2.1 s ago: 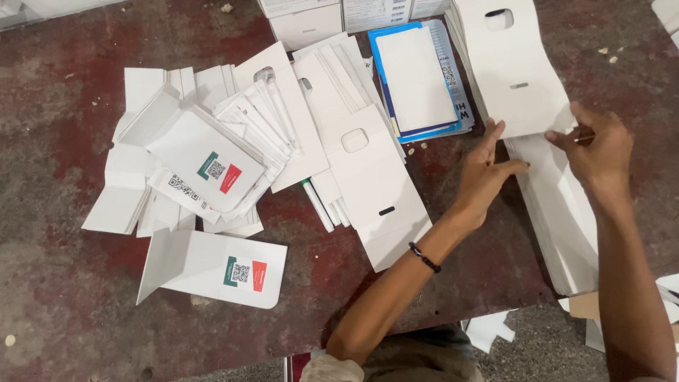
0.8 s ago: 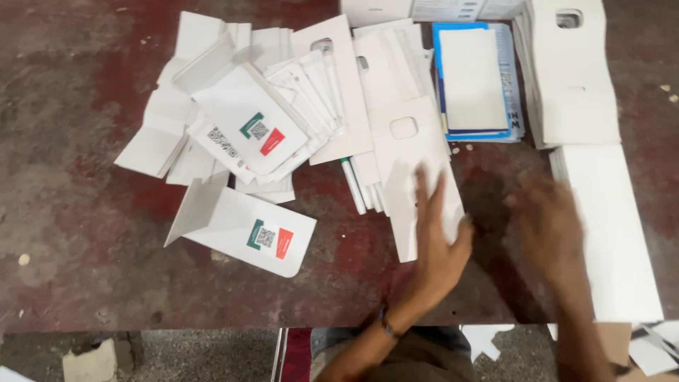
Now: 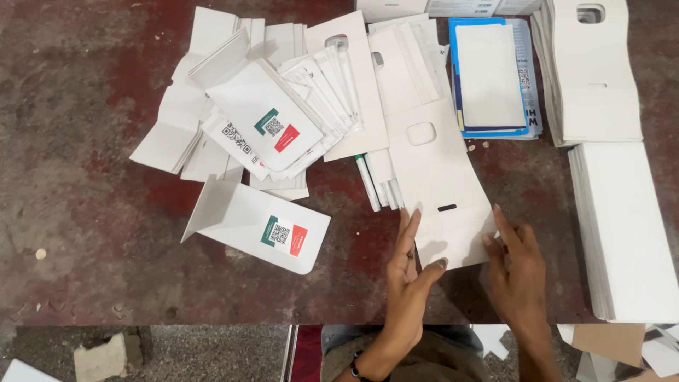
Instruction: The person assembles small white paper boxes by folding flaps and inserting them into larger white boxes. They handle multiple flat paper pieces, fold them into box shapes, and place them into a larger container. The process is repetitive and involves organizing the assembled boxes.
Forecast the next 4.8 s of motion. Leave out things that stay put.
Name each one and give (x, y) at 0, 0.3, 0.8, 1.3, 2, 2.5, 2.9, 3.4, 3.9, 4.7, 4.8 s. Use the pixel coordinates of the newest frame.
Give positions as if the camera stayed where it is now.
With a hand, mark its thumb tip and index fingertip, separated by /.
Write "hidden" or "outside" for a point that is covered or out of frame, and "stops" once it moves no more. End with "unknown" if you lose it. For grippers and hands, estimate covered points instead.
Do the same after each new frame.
white die-cut paper card: (438, 183) (447, 189) (488, 165) (587, 123) (612, 59) (593, 63) (593, 62) (587, 65) stops
white die-cut paper card: (395, 81) (395, 81) (395, 81) (395, 81) (395, 81) (395, 81) (395, 81) (395, 81) (390, 103) (399, 133) (405, 136)
left hand: (442, 268)/(421, 211) (448, 286)/(431, 220) (476, 267)/(469, 205) (555, 220)/(559, 161) (592, 131)/(591, 84) (591, 130)/(577, 89) (592, 141)/(577, 95) (480, 153)/(458, 108) (401, 202)/(381, 163) (423, 250)/(410, 197) (428, 255)/(419, 201)
right hand: (487, 241)/(498, 211) (501, 242)/(510, 208) (544, 231)/(556, 200) (629, 196)/(656, 166) (649, 121)/(665, 97) (629, 117)/(646, 99) (614, 123)/(642, 105) (497, 150)/(506, 123) (434, 163)/(439, 143) (466, 185)/(471, 163) (477, 185)/(485, 164)

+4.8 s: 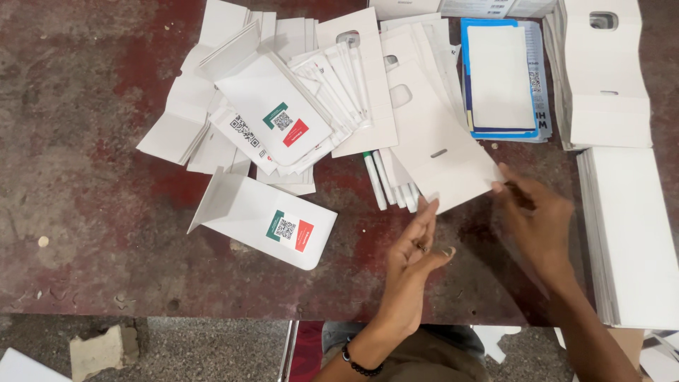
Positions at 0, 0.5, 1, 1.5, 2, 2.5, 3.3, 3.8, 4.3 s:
white die-cut paper card: (429, 135) (467, 134) (530, 116) (641, 94) (624, 92) (616, 68) (618, 68) (614, 73) (614, 73)
left hand: (446, 256)/(438, 202) (472, 263)/(476, 212) (515, 255)/(525, 205) (596, 238)/(609, 204) (596, 200)/(604, 172) (604, 160)/(596, 127) (602, 166)/(596, 129) (476, 186)/(465, 144) (425, 207)/(395, 161)
right hand: (496, 189)/(504, 167) (548, 182)/(556, 160) (605, 174)/(620, 153) (678, 187)/outside (651, 180)/(670, 162) (636, 147)/(653, 124) (627, 152)/(658, 133) (496, 166)/(500, 138) (452, 179)/(454, 155)

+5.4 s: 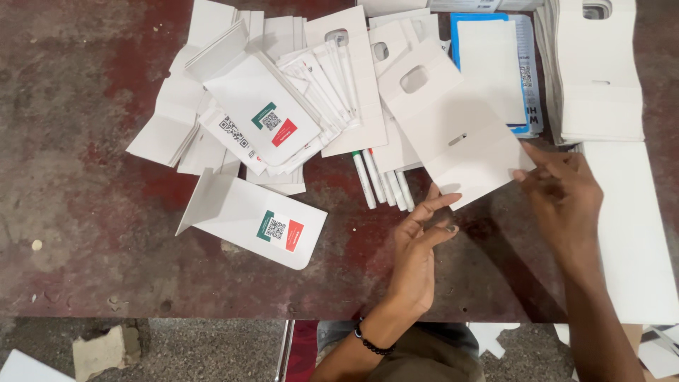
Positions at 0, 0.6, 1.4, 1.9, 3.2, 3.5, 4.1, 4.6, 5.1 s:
white die-cut paper card: (450, 123) (530, 111) (607, 93) (606, 62) (596, 66) stops
white die-cut paper card: (393, 133) (393, 133) (393, 133) (393, 133) (393, 133) (391, 103) (396, 111) (426, 129) (460, 115)
left hand: (452, 232)/(458, 201) (510, 223)/(524, 196) (585, 195)/(599, 172) (592, 151)/(600, 132) (427, 193)/(404, 151) (416, 200)/(393, 158) (425, 222)/(405, 171) (463, 251)/(451, 196) (467, 247)/(459, 198)
right hand: (517, 174)/(526, 145) (595, 173)/(610, 148) (638, 174)/(667, 161) (634, 144)/(645, 143) (467, 159)/(470, 140) (443, 165)/(446, 146) (454, 164)/(459, 148) (499, 154)/(508, 136) (539, 154)/(548, 141)

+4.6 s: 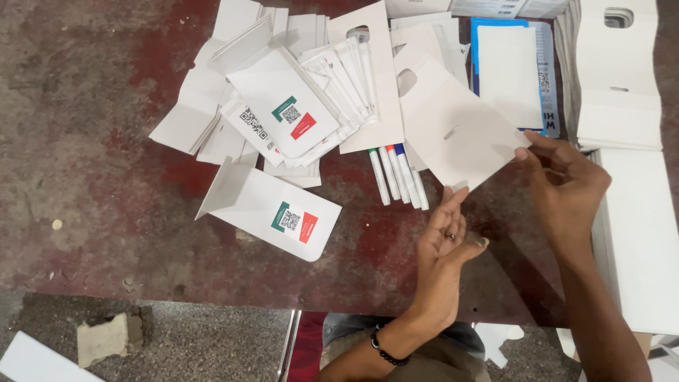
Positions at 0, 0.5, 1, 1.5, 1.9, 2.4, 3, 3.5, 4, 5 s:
white die-cut paper card: (449, 123) (480, 111) (592, 93) (640, 93) (631, 74) (626, 67) (623, 68) (623, 68) (623, 68) hidden
white die-cut paper card: hidden (442, 95) (442, 95) (442, 95) (442, 95) (442, 95) (442, 95) (442, 97) (455, 96) (593, 87)
left hand: (480, 245)/(470, 191) (483, 242)/(477, 194) (532, 214)/(535, 176) (572, 191)/(574, 158) (586, 167)/(583, 132) (608, 158)/(601, 120) (488, 194)/(466, 145) (457, 201)/(434, 158) (455, 200)/(437, 165) (525, 184)/(525, 155)
right hand: (519, 151)/(529, 134) (560, 152)/(569, 140) (640, 155)/(655, 148) outside (660, 161)/(678, 141) (646, 152)/(665, 131) (532, 162)/(546, 130) (484, 165)/(498, 136) (515, 158)/(521, 128) (658, 154)/(660, 134)

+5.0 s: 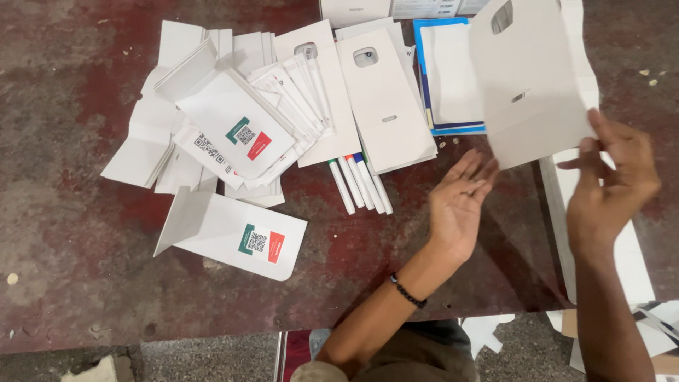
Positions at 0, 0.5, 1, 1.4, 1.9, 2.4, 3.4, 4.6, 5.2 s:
white die-cut paper card: (524, 81) (567, 64) (559, 63) (558, 62) (551, 62) (551, 62) (551, 62) hidden hidden
white die-cut paper card: (383, 100) (383, 100) (383, 100) (383, 100) (383, 100) (383, 100) (393, 104) (547, 70) (559, 68)
left hand: (476, 180)/(476, 151) (527, 146)/(519, 122) (545, 143)/(531, 110) (552, 143)/(535, 109) (500, 175)/(484, 129) (408, 197)/(379, 156) (426, 210)/(405, 164) (512, 185)/(499, 138) (543, 168)/(528, 122)
right hand: (588, 139)/(586, 121) (625, 128)/(629, 109) (571, 139)/(597, 126) (576, 142)/(598, 120) (591, 148)/(601, 117) (447, 158)/(442, 130) (451, 152)/(456, 125) (581, 143)/(600, 110) (602, 146)/(618, 119)

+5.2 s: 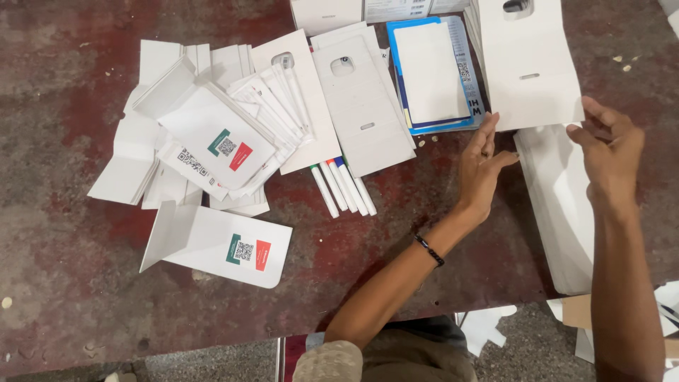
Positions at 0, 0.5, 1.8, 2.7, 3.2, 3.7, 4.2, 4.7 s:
greyish-white die-cut paper card: (361, 106) (361, 106) (357, 106) (414, 91) (527, 54) (537, 56) (531, 52) (526, 55)
left hand: (517, 159)/(500, 114) (533, 142)/(511, 97) (391, 203)/(363, 165) (439, 212)/(415, 162) (516, 180)/(492, 124) (534, 161)/(505, 108) (537, 147)/(508, 99) (437, 188)/(407, 147)
right hand: (575, 134)/(589, 106) (562, 124)/(567, 101) (410, 167)/(411, 144) (478, 129)/(482, 115) (578, 120)/(585, 107) (584, 125)/(591, 106) (552, 123)/(575, 98) (455, 154)/(457, 134)

